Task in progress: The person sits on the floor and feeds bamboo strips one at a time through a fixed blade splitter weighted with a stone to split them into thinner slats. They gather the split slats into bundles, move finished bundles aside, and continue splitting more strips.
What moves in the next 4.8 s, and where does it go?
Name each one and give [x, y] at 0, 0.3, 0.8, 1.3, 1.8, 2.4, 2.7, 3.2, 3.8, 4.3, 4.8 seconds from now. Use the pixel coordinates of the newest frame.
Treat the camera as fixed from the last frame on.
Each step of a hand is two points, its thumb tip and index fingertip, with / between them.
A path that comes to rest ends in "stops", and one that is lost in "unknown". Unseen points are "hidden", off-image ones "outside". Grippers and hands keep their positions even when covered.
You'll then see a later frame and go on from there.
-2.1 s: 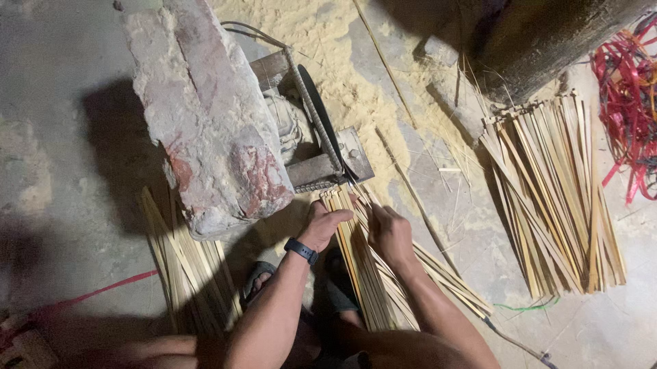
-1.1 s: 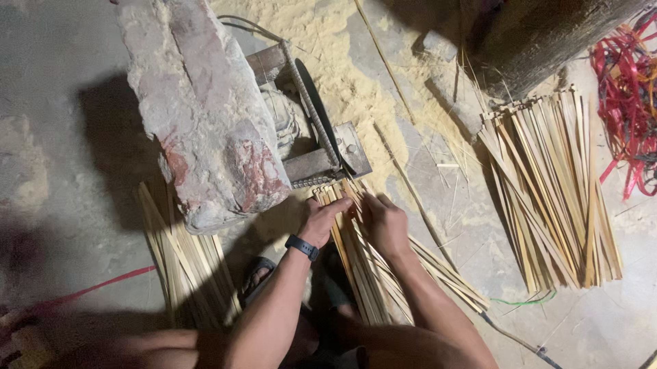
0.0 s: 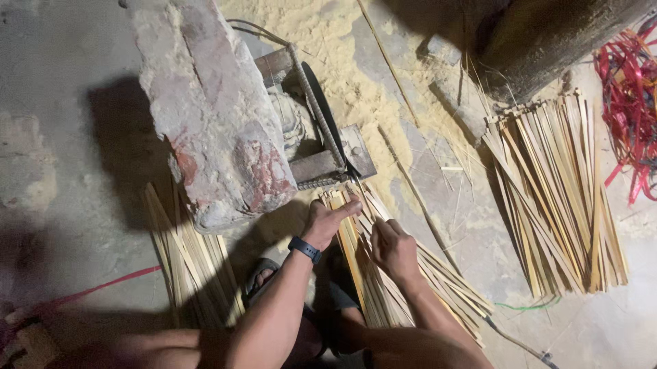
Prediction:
left hand: [358, 208]/[355, 206] [349, 203]/[328, 201] [354, 208]/[355, 196] [349, 206]/[334, 208] [348, 207]/[351, 196] [354, 209]/[347, 204] [349, 203]/[349, 197] [355, 210]/[358, 197] [357, 205]/[352, 210] [347, 202]/[330, 204] [352, 210]/[352, 197]
right hand: [378, 231]/[374, 219] [366, 199]/[362, 183] [379, 220]/[377, 213] [372, 221]/[371, 214] [372, 214]/[368, 197] [375, 228]/[371, 216] [363, 198]/[360, 185] [371, 211]/[371, 213] [376, 236]/[375, 227] [370, 212]/[368, 203] [368, 204]/[365, 193]

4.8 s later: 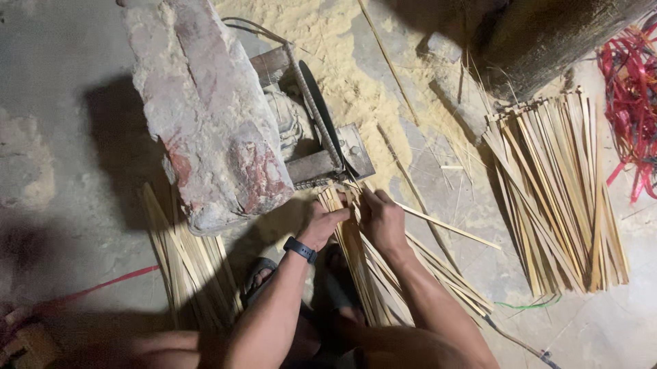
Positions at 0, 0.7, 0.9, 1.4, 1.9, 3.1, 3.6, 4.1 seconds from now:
left hand: [350, 210]/[350, 198] [347, 206]/[352, 197] [351, 216]/[345, 215] [351, 214]/[354, 207] [350, 210]/[352, 204] [351, 212]/[346, 216] [349, 210]/[352, 202] [358, 210]/[357, 210]
right hand: [366, 205]/[363, 193] [365, 199]/[362, 197] [370, 211]/[368, 204] [382, 233]/[378, 226] [382, 224]/[380, 216] [374, 213]/[366, 197] [377, 223]/[376, 209] [376, 239]/[383, 218]

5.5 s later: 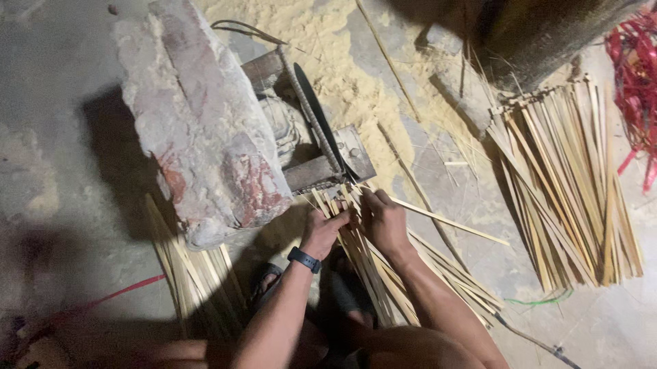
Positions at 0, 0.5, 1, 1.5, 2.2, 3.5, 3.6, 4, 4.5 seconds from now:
bundle of bamboo strips: [374, 262] [377, 270] [375, 267] [375, 265] [377, 263] [383, 267] [381, 264] [386, 262] [398, 269]
left hand: [350, 212]/[351, 204] [356, 209]/[357, 200] [359, 209]/[355, 202] [349, 215]/[347, 208] [346, 215]/[349, 203] [352, 210]/[357, 202] [349, 212]/[352, 204] [363, 214]/[364, 209] [355, 222]/[360, 215]
right hand: [365, 205]/[362, 189] [381, 231]/[377, 225] [386, 237]/[390, 220] [369, 214]/[363, 188] [362, 199]/[362, 195] [377, 217]/[373, 213] [369, 204]/[365, 208] [378, 242]/[376, 234] [376, 218]/[372, 206]

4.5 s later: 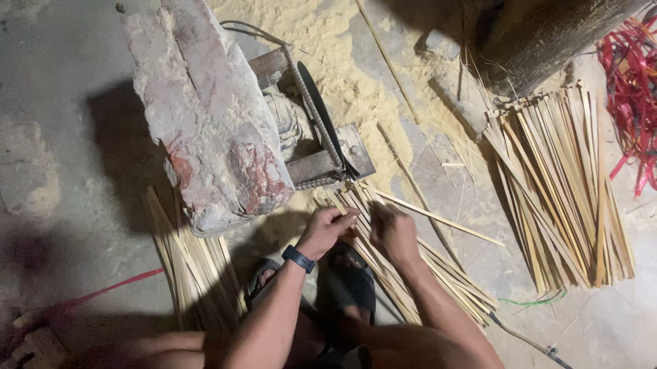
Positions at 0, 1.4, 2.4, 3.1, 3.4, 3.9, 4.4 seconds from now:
bundle of bamboo strips: [395, 264] [395, 256] [408, 265] outside [587, 307] outside [645, 150]
left hand: [354, 219]/[359, 213] [405, 266]/[397, 268] [434, 283]/[431, 287] outside/[602, 334] [534, 297]/[528, 277] [428, 253]/[420, 231] [365, 284]/[356, 271]
right hand: [375, 215]/[371, 203] [405, 243]/[425, 223] [395, 315]/[405, 283] [482, 315]/[512, 285] [443, 276]/[467, 255] [613, 233]/[641, 216] [616, 158]/[626, 164]

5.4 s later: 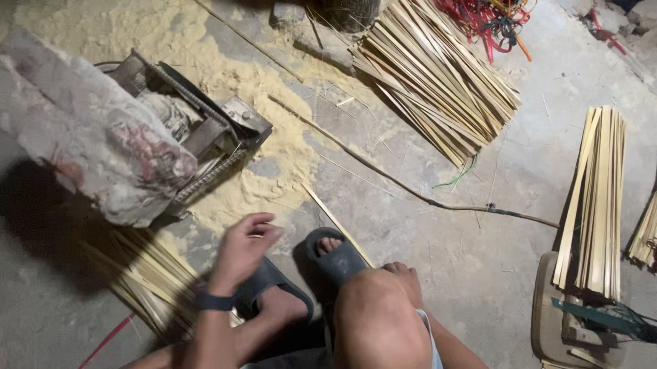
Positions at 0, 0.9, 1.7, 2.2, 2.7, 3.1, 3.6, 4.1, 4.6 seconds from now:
bundle of bamboo strips: hidden [140, 284] [134, 314] [101, 326] [27, 330] [197, 104] [378, 62] [375, 145] [318, 203]
left hand: [279, 234]/[271, 220] [199, 278]/[151, 313] [156, 309]/[129, 317] [136, 318]/[142, 312] [92, 332]/[69, 327] [220, 214]/[192, 215] [352, 170]/[330, 134] [368, 179]/[361, 158] [301, 178]/[292, 165]
right hand: [380, 281]/[382, 274] [387, 194]/[381, 179] [384, 206]/[379, 191] [398, 206]/[395, 196] [410, 188]/[400, 174] [134, 207]/[149, 136] [326, 67]/[334, 53] [340, 172]/[343, 166] [353, 239]/[349, 223]

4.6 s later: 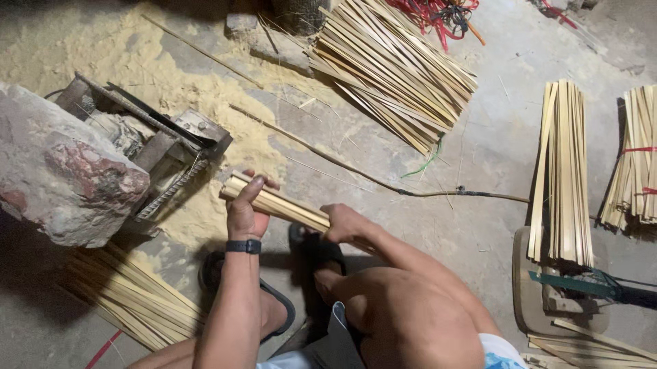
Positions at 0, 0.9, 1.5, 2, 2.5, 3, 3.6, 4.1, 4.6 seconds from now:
bundle of bamboo strips: [282, 205] [283, 212] [281, 208] [279, 214] [262, 212] [259, 215] [280, 210] [280, 219] [277, 207]
single bamboo strip: hidden hidden hidden hidden hidden hidden [249, 158] [229, 159] [252, 165]
left hand: [260, 181]/[251, 170] [240, 176]/[240, 173] [239, 177]/[239, 175] [239, 182]/[238, 179] [231, 188]/[233, 176] [249, 160]/[257, 161] [243, 179]/[240, 173] [237, 182]/[243, 180] [237, 174]/[241, 172]
right hand: [322, 237]/[318, 221] [294, 170]/[292, 166] [267, 172]/[261, 166] [252, 171]/[243, 163] [259, 187]/[262, 186] [254, 189]/[255, 189] [267, 171]/[260, 163] [231, 166]/[225, 152] [267, 176]/[264, 169]

